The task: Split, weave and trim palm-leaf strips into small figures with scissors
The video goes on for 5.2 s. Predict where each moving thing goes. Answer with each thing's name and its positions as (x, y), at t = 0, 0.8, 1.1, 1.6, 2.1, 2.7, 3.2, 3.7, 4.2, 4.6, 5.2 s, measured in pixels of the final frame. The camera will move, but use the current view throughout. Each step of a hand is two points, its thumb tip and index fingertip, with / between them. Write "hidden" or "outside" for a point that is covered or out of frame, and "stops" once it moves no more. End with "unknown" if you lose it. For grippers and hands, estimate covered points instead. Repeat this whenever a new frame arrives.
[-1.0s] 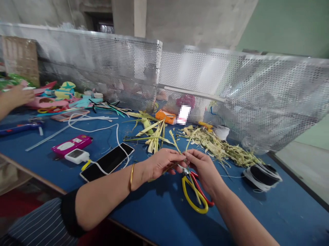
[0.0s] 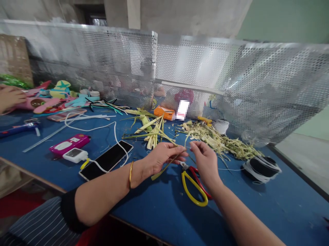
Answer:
woven palm-leaf strip figure: (184, 150) (180, 146) (179, 145) (185, 151) (187, 154) (180, 149) (180, 146) (178, 147) (183, 159) (182, 162) (182, 159)
left hand: (187, 149)/(186, 151) (184, 148)/(183, 145) (184, 147)/(183, 144) (187, 158)/(190, 164) (188, 151)/(188, 157) (182, 147)/(180, 151) (179, 142)/(181, 148) (180, 143)/(179, 149) (191, 156)/(183, 161) (187, 160)/(187, 165) (188, 156)/(186, 163)
right hand: (190, 143)/(191, 148) (177, 154)/(178, 162) (177, 154)/(177, 162) (186, 147)/(185, 150) (198, 142)/(195, 144) (183, 152)/(187, 161) (182, 151)/(185, 160) (180, 150)/(181, 159) (186, 146)/(189, 155) (189, 143)/(192, 155) (185, 146)/(188, 155)

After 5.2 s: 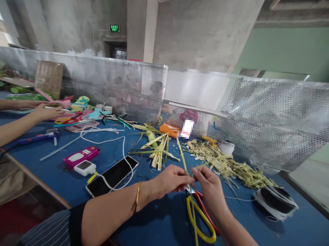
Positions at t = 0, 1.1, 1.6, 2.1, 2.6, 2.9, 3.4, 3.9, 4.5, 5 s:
woven palm-leaf strip figure: (189, 181) (180, 162) (179, 159) (181, 157) (180, 158) (180, 159) (179, 157) (178, 157) (176, 157) (177, 162)
left hand: (195, 179)/(193, 187) (180, 158)/(183, 164) (181, 157)/(181, 161) (181, 155)/(182, 159) (182, 157)/(181, 162) (181, 157)/(181, 161) (180, 158)/(181, 161) (180, 156)/(179, 162) (177, 155)/(177, 159) (177, 160)/(179, 162)
right hand: (192, 167)/(195, 178) (189, 179)/(192, 189) (202, 182)/(203, 193) (211, 175)/(213, 190) (208, 175)/(207, 187) (205, 176)/(204, 188) (205, 177)/(205, 189) (204, 177)/(205, 189) (201, 182)/(203, 193) (212, 184)/(209, 181)

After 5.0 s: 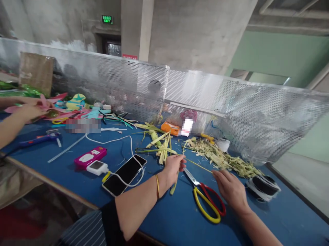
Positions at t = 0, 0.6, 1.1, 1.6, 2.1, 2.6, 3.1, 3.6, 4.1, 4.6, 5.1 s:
woven palm-leaf strip figure: (184, 158) (183, 159) (187, 155) (186, 158) (183, 157) (185, 156) (187, 156) (190, 161) (189, 162) (184, 159) (184, 158)
left hand: (184, 155)/(186, 157) (183, 158)/(185, 160) (186, 152)/(189, 156) (187, 155)/(187, 159) (185, 155)/(184, 158) (186, 156)/(186, 155) (190, 158)/(188, 156) (192, 158)/(192, 161) (192, 159)/(191, 162) (185, 154)/(187, 158) (183, 154)/(187, 158)
right hand: (215, 175)/(212, 172) (215, 177)/(212, 175) (205, 163)/(203, 164) (192, 162)/(190, 167) (193, 163)/(190, 169) (193, 163)/(192, 170) (191, 160)/(187, 159) (195, 162)/(190, 166) (195, 163)/(189, 165) (193, 163)/(195, 173) (194, 163)/(195, 172)

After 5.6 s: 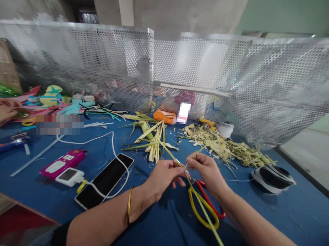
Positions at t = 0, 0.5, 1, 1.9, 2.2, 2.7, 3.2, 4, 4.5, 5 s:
woven palm-leaf strip figure: (186, 171) (184, 173) (182, 170) (175, 160) (179, 154) (183, 151) (184, 151) (178, 157) (176, 160) (189, 184)
left hand: (186, 169)/(187, 171) (187, 174)/(190, 178) (187, 170)/(188, 174) (178, 156)/(178, 158) (180, 156)/(181, 150) (176, 157)/(184, 148) (177, 155)/(185, 149) (179, 156)/(180, 154) (179, 160)/(180, 160) (199, 183)/(195, 194)
right hand: (186, 158)/(189, 165) (187, 162)/(186, 165) (187, 163)/(183, 162) (177, 174)/(177, 182) (183, 163)/(183, 171) (191, 159)/(188, 165) (191, 158)/(190, 167) (188, 166)/(189, 172) (182, 176)/(183, 183) (186, 164)/(188, 171)

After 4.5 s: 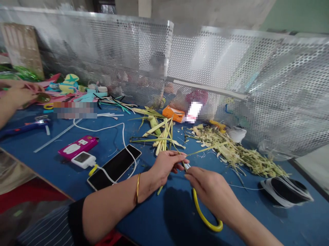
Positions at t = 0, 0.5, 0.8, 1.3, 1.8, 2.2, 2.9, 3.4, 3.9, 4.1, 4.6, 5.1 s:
woven palm-leaf strip figure: (184, 157) (195, 182) (185, 169) (183, 158) (181, 157) (184, 159) (188, 161) (188, 162) (181, 155) (180, 155) (191, 164) (186, 159)
left hand: (187, 157)/(187, 157) (206, 183)/(201, 192) (191, 158)/(191, 169) (186, 155)/(190, 157) (188, 157)/(188, 155) (193, 163)/(191, 161) (192, 162)/(190, 159) (191, 162)/(190, 159) (186, 154)/(185, 152) (186, 155)/(185, 152) (195, 171)/(198, 172) (191, 163)/(192, 164)
right hand: (190, 173)/(190, 180) (195, 162)/(196, 169) (196, 175)/(188, 175) (194, 175)/(183, 172) (176, 186)/(173, 174) (178, 179)/(173, 176) (195, 154)/(195, 160) (194, 154)/(194, 160) (194, 169)/(185, 165) (195, 168)/(186, 168) (196, 158)/(196, 164) (195, 163)/(193, 169)

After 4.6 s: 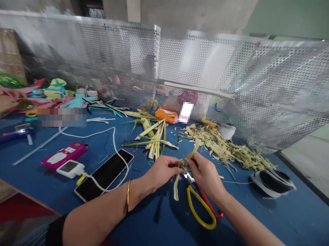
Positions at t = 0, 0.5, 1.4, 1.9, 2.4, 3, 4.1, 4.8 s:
woven palm-leaf strip figure: (182, 164) (178, 160) (179, 160) (179, 160) (180, 161) (183, 169) (191, 185) (190, 183)
left hand: (187, 171)/(189, 172) (182, 163)/(184, 165) (178, 159)/(176, 160) (179, 160)/(176, 159) (178, 162)/(177, 162) (181, 171)/(185, 172) (190, 187)/(194, 191) (193, 183)/(188, 188)
right hand: (187, 158)/(188, 164) (187, 163)/(185, 169) (197, 151)/(192, 154) (193, 153)/(193, 160) (185, 167)/(192, 175) (183, 169)/(183, 163) (197, 148)/(199, 156) (198, 146)/(197, 151)

